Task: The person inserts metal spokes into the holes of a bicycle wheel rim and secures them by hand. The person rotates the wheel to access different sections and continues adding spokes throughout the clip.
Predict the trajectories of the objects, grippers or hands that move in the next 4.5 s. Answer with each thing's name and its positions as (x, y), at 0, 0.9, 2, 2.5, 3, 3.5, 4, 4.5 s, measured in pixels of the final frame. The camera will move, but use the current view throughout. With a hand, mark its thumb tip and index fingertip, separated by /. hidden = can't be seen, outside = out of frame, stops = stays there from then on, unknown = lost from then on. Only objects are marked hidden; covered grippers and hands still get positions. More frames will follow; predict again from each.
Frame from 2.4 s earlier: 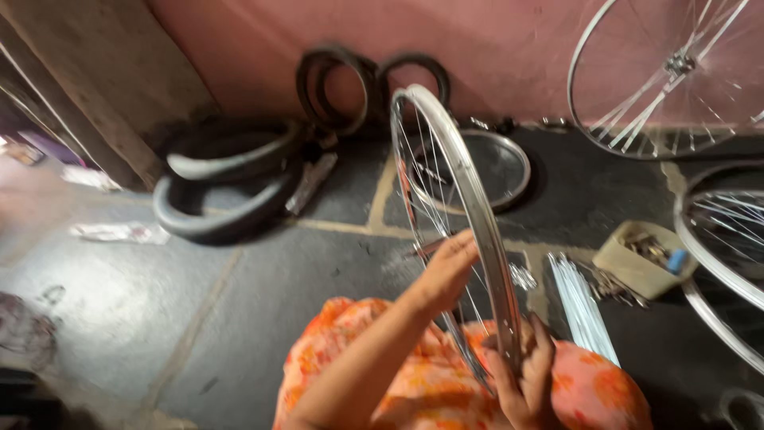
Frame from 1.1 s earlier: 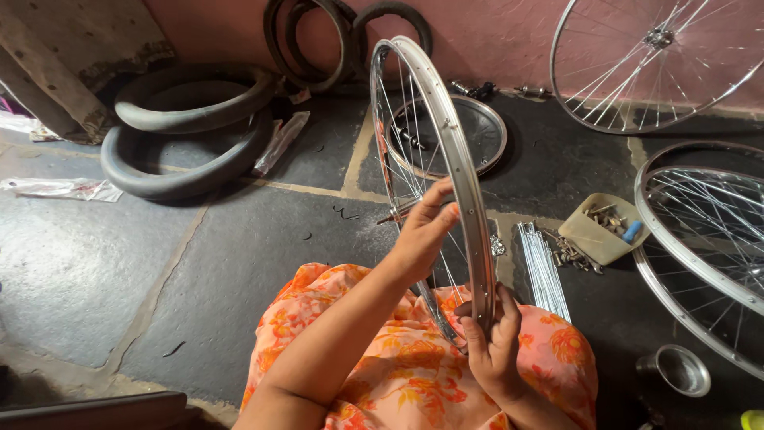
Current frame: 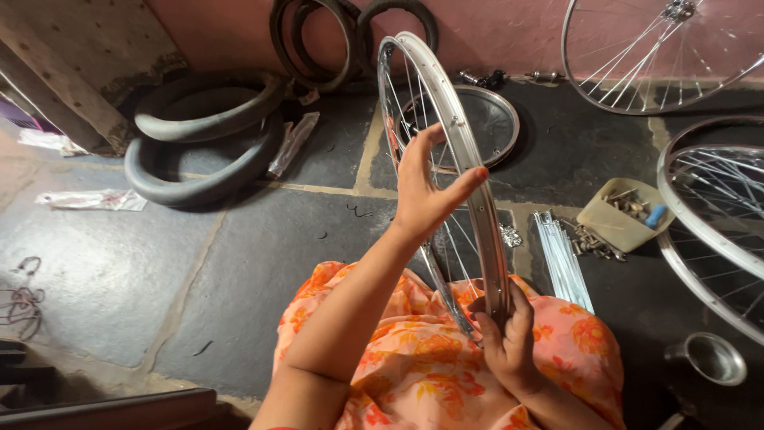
partly laced silver bicycle wheel: (444, 191) (436, 195) (454, 178) (446, 189) (451, 183) (450, 184) (435, 181) (416, 161)
left hand: (479, 175)/(450, 131) (463, 168)/(423, 111) (464, 116)/(454, 69) (484, 173)/(433, 108) (525, 224)/(471, 133) (512, 233)/(469, 148) (461, 211)/(445, 140) (362, 147)/(370, 106)
right hand: (481, 316)/(508, 282) (472, 315)/(499, 281) (503, 281)/(480, 268) (480, 307)/(504, 271) (485, 306)/(499, 271) (485, 310)/(505, 274) (477, 324)/(498, 276) (468, 310)/(470, 278)

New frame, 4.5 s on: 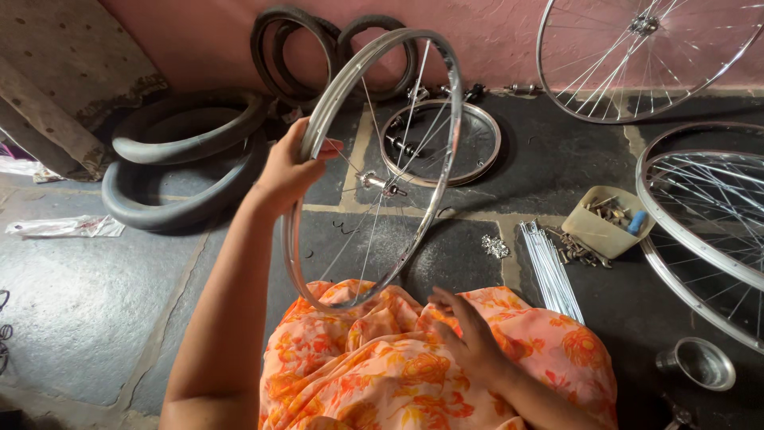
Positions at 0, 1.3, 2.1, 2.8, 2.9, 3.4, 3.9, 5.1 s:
partly laced silver bicycle wheel: (375, 177) (379, 187) (390, 187) (388, 192) (388, 193) (388, 201) (388, 206) (392, 195)
left hand: (318, 165)/(325, 124) (322, 196)/(337, 159) (335, 199)/(352, 159) (334, 206)/(347, 158) (336, 204)/(347, 155) (337, 217)/(348, 167) (341, 265)/(335, 224) (390, 217)/(402, 188)
right hand: (438, 326)/(438, 293) (390, 195)/(380, 158) (395, 198)/(389, 166) (407, 190)/(406, 154) (404, 191)/(402, 158) (407, 185)/(415, 194) (404, 183)/(400, 177) (488, 220)/(487, 213)

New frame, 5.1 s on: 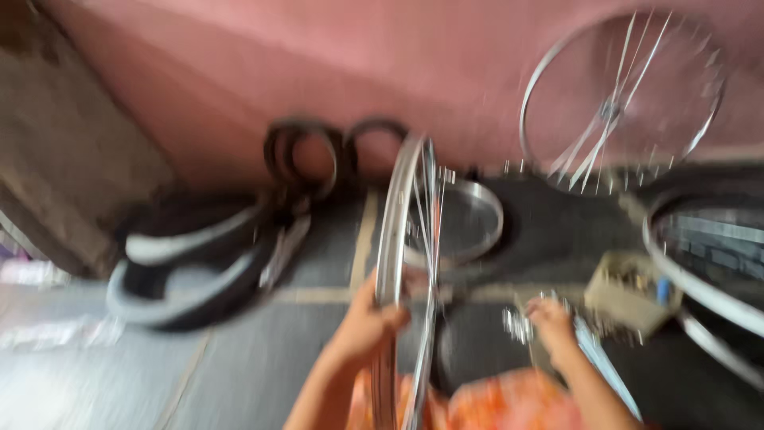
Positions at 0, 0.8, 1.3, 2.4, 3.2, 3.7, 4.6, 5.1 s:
partly laced silver bicycle wheel: (406, 284) (413, 286) (411, 262) (431, 265) (443, 245) (446, 257) (470, 264) (476, 267)
small metal spoke nipple: hidden hidden hidden hidden (493, 352) (488, 416) outside (574, 314)
left hand: (406, 315)/(418, 274) (406, 339)/(424, 292) (404, 333)/(424, 283) (426, 315)/(444, 269) (463, 258)/(460, 230) (464, 275)/(478, 255) (515, 295)/(525, 304) (517, 297)/(523, 293)
right hand: (528, 305)/(524, 296) (529, 337)/(522, 326) (514, 322)/(516, 313) (503, 317)/(509, 316) (496, 351)/(495, 348) (495, 421)/(490, 411) outside (595, 325)/(596, 306)

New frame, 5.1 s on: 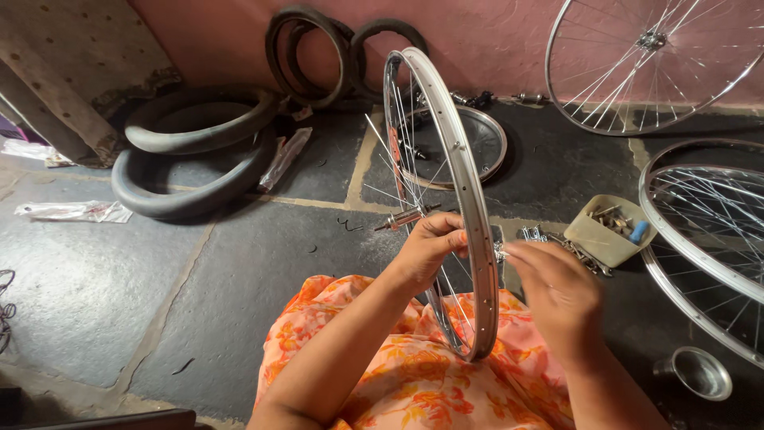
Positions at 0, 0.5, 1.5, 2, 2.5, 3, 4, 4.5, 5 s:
left hand: (466, 234)/(472, 231) (467, 233)/(473, 230) (461, 233)/(472, 224) (460, 230)/(476, 224) (461, 225)/(478, 224) (457, 227)/(474, 223) (459, 218)/(482, 211) (462, 224)/(473, 220) (455, 226)/(460, 216)
right hand: (513, 261)/(515, 247) (478, 233)/(474, 220) (473, 235)/(464, 223) (498, 283)/(508, 255) (470, 330)/(497, 301) (465, 328)/(491, 302) stops

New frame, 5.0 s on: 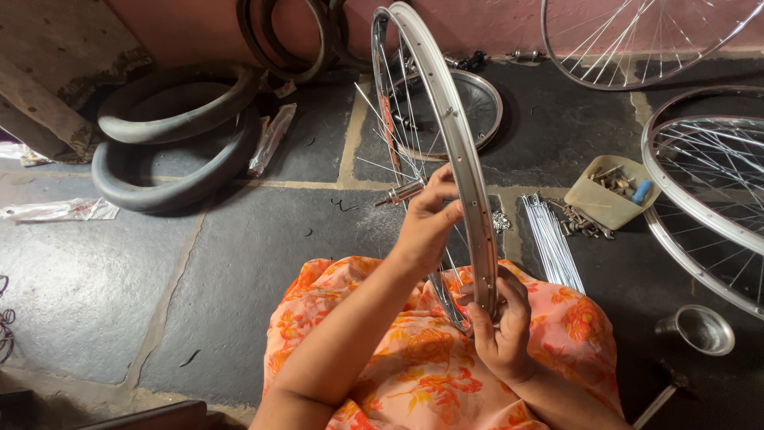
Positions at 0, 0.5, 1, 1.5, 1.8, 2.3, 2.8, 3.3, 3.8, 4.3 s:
partly laced silver bicycle wheel: (434, 176) (431, 176) (432, 177) (432, 176) (426, 171) (389, 163) (418, 161) (417, 157) (417, 152) (425, 163)
left hand: (464, 207)/(468, 196) (464, 205)/(477, 179) (466, 210)/(467, 200) (464, 203)/(482, 185) (424, 194)/(434, 164) (343, 211)/(353, 150) (333, 204)/(351, 161) (351, 202)/(366, 157) (358, 201)/(370, 147) (366, 229)/(381, 170)
right hand: (474, 306)/(499, 280) (474, 306)/(494, 281) (474, 305)/(495, 281) (473, 305)/(493, 280) (455, 292)/(478, 263) (434, 239)/(430, 228) (440, 140)/(443, 140) (423, 157)/(420, 124) (423, 163)/(404, 134) (437, 150)/(444, 160)

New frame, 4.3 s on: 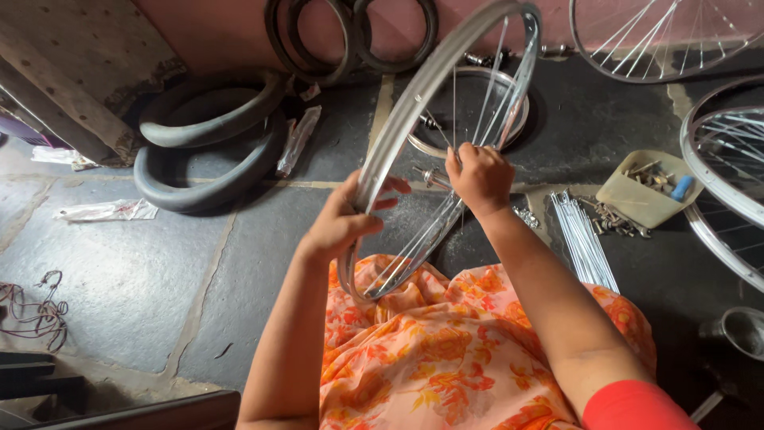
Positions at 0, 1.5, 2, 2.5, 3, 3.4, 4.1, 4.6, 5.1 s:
partly laced silver bicycle wheel: (437, 161) (429, 149) (441, 135) (450, 123) (459, 129) (455, 152) (462, 159) (464, 161) (456, 169)
small metal spoke nipple: hidden hidden hidden hidden (514, 204) (503, 238) (475, 327) (482, 330) (482, 331)
left hand: (378, 228)/(393, 169) (421, 192)/(432, 144) (415, 212)/(438, 152) (422, 206)/(445, 149) (459, 192)/(464, 146) (517, 217)/(503, 187) (500, 206)/(510, 207) (500, 213)/(507, 220) (494, 212)/(501, 217)
right hand: (452, 148)/(459, 159) (491, 181)/(490, 163) (535, 226)/(535, 219) (521, 208)/(529, 214) (517, 200)/(514, 194) (477, 305)/(476, 299) (479, 333)/(480, 323) (486, 334)/(487, 323) (487, 336)/(487, 324)

